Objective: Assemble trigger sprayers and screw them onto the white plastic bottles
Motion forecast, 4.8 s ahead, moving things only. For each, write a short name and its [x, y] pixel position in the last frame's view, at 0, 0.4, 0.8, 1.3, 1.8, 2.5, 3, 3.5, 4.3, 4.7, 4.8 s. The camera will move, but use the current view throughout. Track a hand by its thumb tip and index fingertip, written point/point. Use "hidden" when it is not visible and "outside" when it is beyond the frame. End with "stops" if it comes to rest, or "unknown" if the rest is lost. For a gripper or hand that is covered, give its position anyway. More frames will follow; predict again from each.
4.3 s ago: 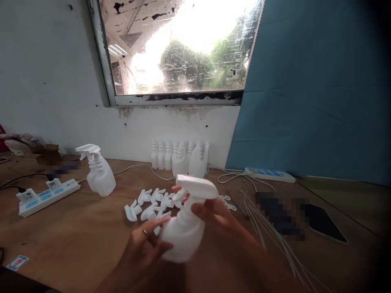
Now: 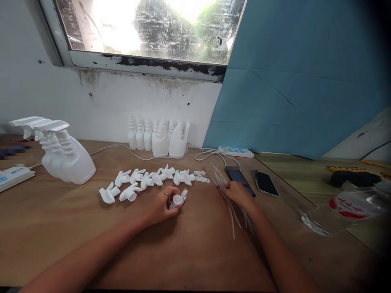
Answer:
white trigger sprayer head: [179, 199] [180, 200] [178, 200] [178, 200] [178, 201] [178, 200] [178, 201] [178, 200] [181, 194] [204, 178] [213, 174]
thin translucent dip tube: hidden [220, 156] [183, 159] [179, 162] [177, 162] [176, 165] [175, 165] [182, 163] [149, 175] [187, 160] [193, 151]
left hand: [177, 208]/[180, 197] [179, 209]/[181, 203] [180, 207]/[179, 204] [181, 207]/[179, 203] [181, 207]/[179, 202] [181, 205]/[179, 202] [181, 206]/[180, 202] [182, 206]/[180, 203] [178, 199]/[178, 190] [169, 163]/[168, 152] [161, 147]/[156, 138]
right hand: [225, 188]/[226, 192] [218, 160]/[216, 156] [183, 161]/[178, 171] [180, 163]/[180, 178] [178, 165]/[180, 180] [174, 169]/[179, 183] [174, 169]/[178, 183] [180, 169]/[181, 184] [182, 197]/[181, 186] [203, 181]/[204, 178] [213, 177]/[214, 175]

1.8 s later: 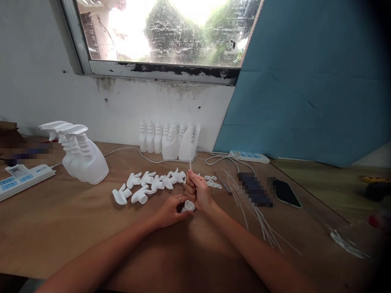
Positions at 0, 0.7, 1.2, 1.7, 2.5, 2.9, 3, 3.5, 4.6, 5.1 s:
white trigger sprayer head: [189, 206] [189, 205] [189, 205] [189, 205] [193, 200] [219, 184] [230, 181] [244, 180] [226, 179] [228, 171]
white plastic bottle: [170, 144] [170, 144] [170, 144] [170, 144] [170, 144] [170, 144] [173, 145] [167, 149] [180, 181] [190, 193]
thin translucent dip tube: [191, 167] [189, 169] [188, 169] [195, 168] [161, 179] [199, 165] [206, 156] [212, 189] [198, 182] hidden
left hand: [193, 213]/[191, 208] [194, 211]/[191, 208] [194, 212]/[191, 207] [194, 213]/[191, 209] [191, 204]/[190, 196] [180, 167]/[179, 156] [172, 150]/[167, 141] [164, 152]/[164, 143] [165, 182]/[174, 172] [184, 202]/[185, 185]
right hand: [191, 170]/[193, 185] [188, 174]/[192, 188] [187, 174]/[191, 189] [193, 173]/[194, 189] [195, 203]/[193, 191] [217, 187]/[217, 184] [228, 183]/[229, 182] [249, 178]/[242, 177] [226, 185]/[221, 178] [224, 180]/[220, 170]

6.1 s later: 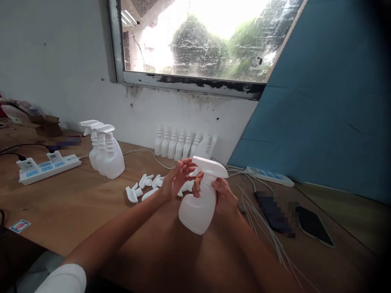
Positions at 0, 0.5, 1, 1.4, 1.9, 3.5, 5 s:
white trigger sprayer head: [210, 168] [212, 173] [214, 173] [214, 174] [215, 175] [136, 129] [115, 134]
white plastic bottle: [198, 208] [200, 208] [201, 209] [201, 211] [201, 212] [134, 163] [122, 164]
left hand: [179, 161]/[196, 162] [219, 169]/[215, 169] [223, 169]/[218, 170] [224, 171]/[218, 170] [225, 174]/[217, 172] [135, 130]/[131, 125] unknown
right hand: [213, 185]/[202, 181] [212, 183]/[202, 187] [204, 185]/[200, 186] [206, 185]/[201, 184] [207, 186]/[204, 187] [226, 196]/[228, 185] [236, 207]/[231, 201]

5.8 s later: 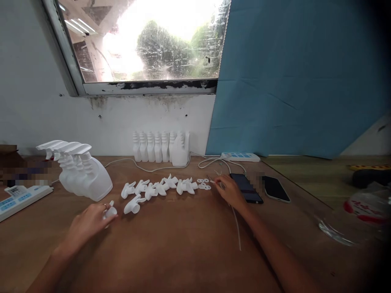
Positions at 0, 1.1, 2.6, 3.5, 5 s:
white trigger sprayer head: [110, 212] [176, 211] [179, 211] [177, 214] [176, 208]
thin translucent dip tube: hidden hidden [226, 187] [203, 209] [185, 180]
small white ring gasket: [211, 181] [179, 207] hidden hidden hidden
left hand: [118, 212]/[114, 210] [180, 220]/[181, 211] [179, 218]/[181, 212] [182, 222]/[184, 213] [179, 213]/[180, 208]
right hand: [216, 183]/[215, 184] [187, 215]/[178, 213] [225, 188]/[227, 190] [186, 207]/[186, 210] [211, 182]/[208, 180]

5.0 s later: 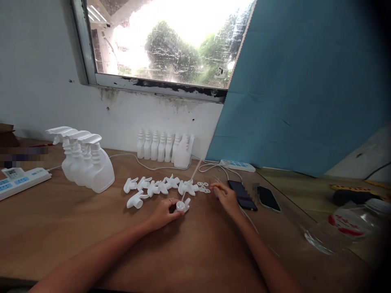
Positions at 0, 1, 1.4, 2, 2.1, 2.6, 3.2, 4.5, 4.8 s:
white trigger sprayer head: [183, 206] [240, 181] [236, 183] [233, 184] [230, 183] [229, 161] [197, 168] [185, 169] [185, 166]
white plastic bottle: [183, 153] [185, 152] [161, 155] [163, 163] [165, 173] [183, 189] [183, 193] [183, 203] [184, 203]
thin translucent dip tube: [191, 181] [212, 162] [203, 174] [203, 186] [205, 194] [215, 175] hidden hidden hidden
left hand: [184, 212]/[183, 207] [185, 154]/[182, 148] [165, 159]/[168, 152] [167, 169]/[173, 166] [170, 176]/[177, 174] [197, 196]/[192, 186] [203, 197]/[183, 182] [189, 165]/[189, 167] [191, 167]/[191, 160]
right hand: [215, 186]/[212, 183] [247, 176]/[243, 173] [243, 176]/[236, 171] [237, 177]/[231, 172] [235, 175]/[230, 172] [236, 152]/[230, 146] [196, 175]/[192, 167] [187, 180]/[177, 180] [187, 180]/[179, 176]

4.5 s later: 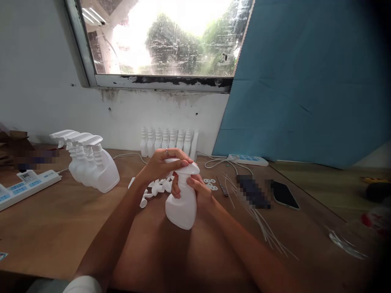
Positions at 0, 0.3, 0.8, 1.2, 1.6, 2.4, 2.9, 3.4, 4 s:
white trigger sprayer head: [185, 167] [185, 164] [188, 167] [188, 169] [187, 171] [186, 172] [185, 171] [186, 173] [184, 178]
white plastic bottle: [181, 204] [183, 204] [183, 204] [182, 204] [182, 207] [180, 212] [178, 211] [178, 213] [175, 214]
left hand: [189, 162]/[189, 165] [191, 164]/[191, 157] [192, 168]/[188, 164] [191, 169]/[188, 168] [191, 169]/[186, 168] [192, 171]/[186, 170] [192, 172]/[187, 171] [192, 172]/[187, 171] [179, 177]/[188, 169]
right hand: [188, 179]/[178, 179] [187, 178]/[180, 175] [190, 178]/[179, 182] [183, 183]/[177, 182] [185, 181]/[177, 181] [186, 183]/[179, 183] [189, 182]/[179, 186] [188, 182]/[180, 186] [184, 186]/[169, 187]

